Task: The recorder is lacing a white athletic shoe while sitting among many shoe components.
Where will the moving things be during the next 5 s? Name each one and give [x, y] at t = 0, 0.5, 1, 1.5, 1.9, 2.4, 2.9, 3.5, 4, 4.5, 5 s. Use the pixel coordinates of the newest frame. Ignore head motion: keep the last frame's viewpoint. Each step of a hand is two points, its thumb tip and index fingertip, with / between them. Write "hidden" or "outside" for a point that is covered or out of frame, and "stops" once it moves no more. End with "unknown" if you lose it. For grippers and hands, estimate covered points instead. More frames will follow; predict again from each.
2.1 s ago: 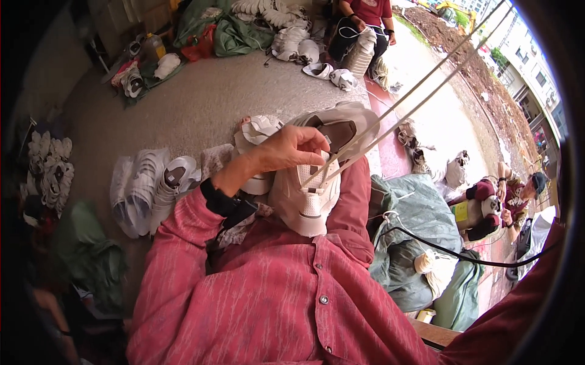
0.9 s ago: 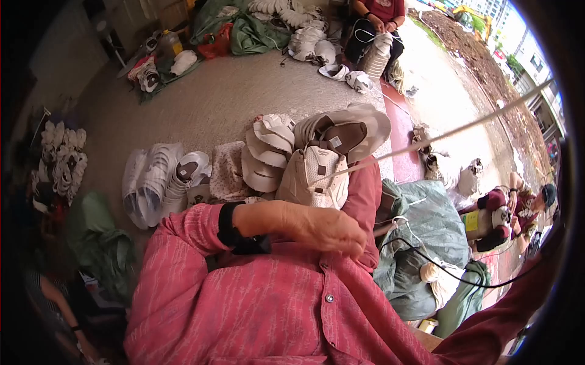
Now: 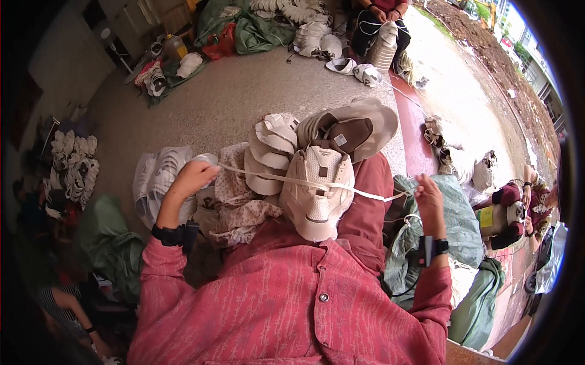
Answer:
white athletic shoe upper: [320, 181] [322, 188] [325, 191] [321, 192] [322, 194] [328, 184] [325, 182] [328, 184] [326, 178] [322, 184] [321, 188]
white flat shoelace: [315, 185] [336, 188] [336, 195] [343, 196] [340, 199] [321, 167] [332, 192] [332, 191] [328, 184] [317, 190] [316, 193]
left hand: [219, 163]/[220, 169] [333, 178]/[335, 171] [333, 185]/[335, 182] [331, 187]/[334, 186] [330, 190]/[333, 188] [237, 55]/[237, 55] [319, 158]/[327, 151] [330, 177]/[334, 169] [321, 119]/[319, 116] [334, 172]/[340, 165] [333, 180]/[331, 171]
right hand: [428, 179]/[424, 178] [350, 190]/[349, 193] [345, 190]/[344, 195] [346, 191]/[348, 170] [346, 193]/[351, 179] [341, 190]/[349, 180] [354, 199]/[348, 202] [367, 193]/[358, 187] [353, 193]/[350, 193] [339, 193]/[337, 187] [351, 199]/[341, 188]

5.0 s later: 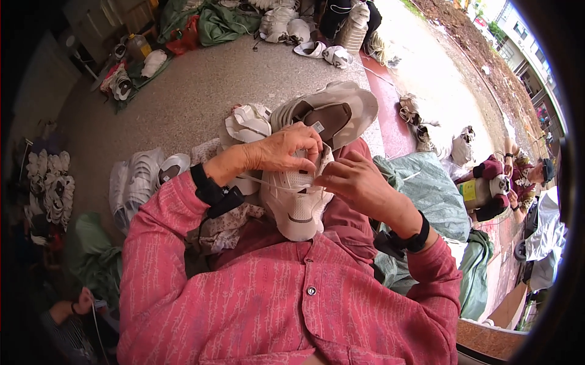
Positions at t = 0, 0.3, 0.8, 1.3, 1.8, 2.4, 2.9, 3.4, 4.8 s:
white flat shoelace: [294, 188] [292, 189] [294, 189] [297, 189] [295, 187] [294, 191] [306, 180] [294, 180] [296, 184]
left hand: [311, 172]/[308, 163] [308, 174]/[308, 162] [310, 172]/[308, 161] [319, 147]/[313, 141] [274, 179]/[266, 165] [279, 195]/[277, 195] [137, 150]/[137, 156] [106, 172]/[109, 175] [280, 180]/[279, 180]
right hand: [333, 190]/[320, 180] [324, 193]/[317, 185] [321, 185]/[321, 169] [327, 189]/[325, 176] [313, 160]/[324, 152] [297, 155]/[302, 151] [471, 187]/[466, 184] [378, 189]/[381, 181] [309, 192]/[307, 180]

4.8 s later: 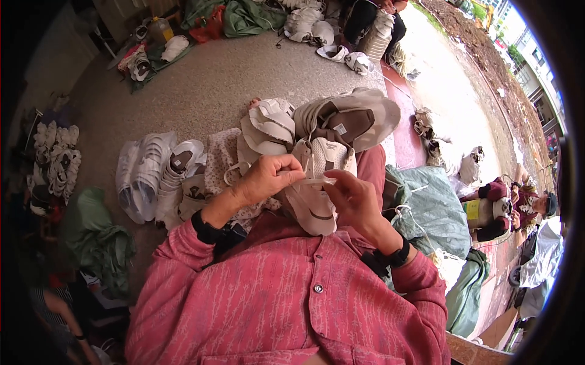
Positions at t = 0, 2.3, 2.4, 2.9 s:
white flat shoelace: [315, 182] [316, 201] [308, 198] [320, 194]
left hand: [300, 175]/[299, 176] [339, 163]/[320, 159] [340, 158]/[321, 156] [304, 191]/[309, 169]
right hand: [327, 190]/[326, 178] [320, 174]/[320, 147] [318, 175]/[318, 151] [337, 162]/[338, 150]

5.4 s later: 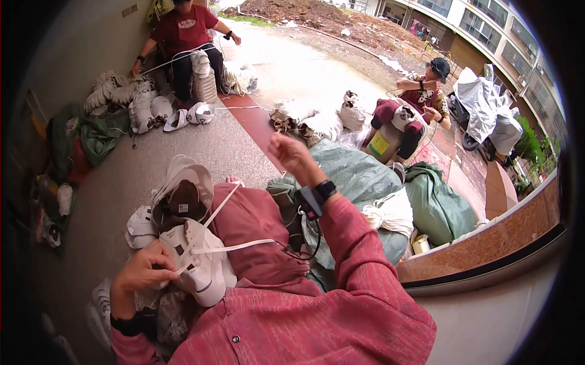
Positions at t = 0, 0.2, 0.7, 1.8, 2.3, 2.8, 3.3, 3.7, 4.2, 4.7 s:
white flat shoelace: [210, 245] [209, 237] [215, 236] [197, 251] [193, 253] [193, 253] [196, 253] [191, 255] [192, 254] [198, 254]
left hand: [175, 280]/[172, 274] [176, 285]/[175, 277] [190, 262]/[191, 251] [91, 297]/[94, 291] [81, 300]/[83, 292] [130, 274]/[131, 271] [175, 240]/[177, 233] [165, 236]/[169, 230] [175, 234]/[179, 226] [190, 246]/[189, 240]
right hand: [272, 137]/[270, 137] [319, 116]/[320, 116] [335, 106]/[327, 103] [334, 144]/[327, 138] [336, 135]/[334, 134] [260, 180]/[258, 183] [210, 231]/[214, 234] [207, 228]/[209, 237] [205, 234]/[208, 238] [209, 241]/[215, 245]

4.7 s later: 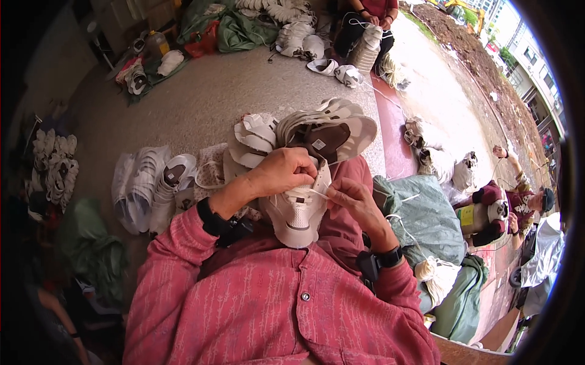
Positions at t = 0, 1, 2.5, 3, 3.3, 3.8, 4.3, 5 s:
white flat shoelace: [311, 192] [310, 193] [291, 161] [283, 162] [307, 190] [306, 193] [306, 191] [301, 191]
left hand: [311, 179]/[313, 174] [309, 188]/[313, 183] [212, 62]/[209, 60] [198, 91]/[195, 79] [289, 188]/[293, 170] [288, 198]/[285, 191] [299, 182]/[307, 167] [304, 176]/[295, 164]
right hand: [331, 189]/[330, 195] [330, 188]/[327, 194] [322, 189]/[320, 172] [333, 183]/[319, 170] [336, 199]/[327, 187] [332, 181]/[329, 179] [337, 193]/[330, 185] [326, 197]/[318, 167]

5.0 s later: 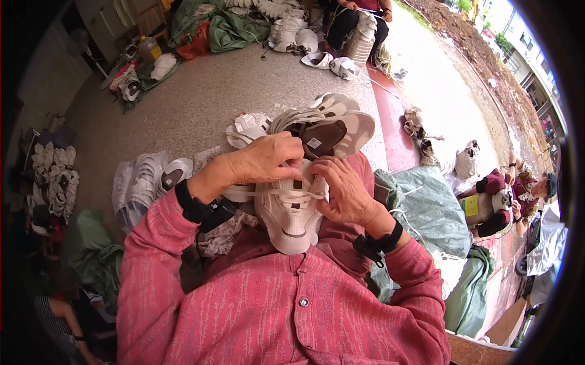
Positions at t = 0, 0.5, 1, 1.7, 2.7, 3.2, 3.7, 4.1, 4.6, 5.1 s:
white flat shoelace: [297, 193] [289, 192] [290, 184] [281, 191] [286, 194] [287, 194] [291, 197] [276, 199] [308, 192] [325, 174]
left hand: [299, 178]/[289, 166] [275, 169]/[268, 161] [223, 175]/[245, 173] [92, 153]/[101, 138] [273, 189]/[270, 202] [276, 190]/[272, 193] [272, 190]/[285, 165] [273, 190]/[281, 174] [287, 199]/[284, 185] [287, 189]/[283, 191]
right hand: [324, 199]/[314, 168] [310, 180]/[303, 163] [378, 189]/[376, 187] [396, 205]/[394, 211] [291, 208]/[292, 195] [292, 214]/[291, 194] [303, 171]/[300, 164] [289, 191]/[285, 184] [337, 150]/[332, 158] [465, 139]/[465, 138]

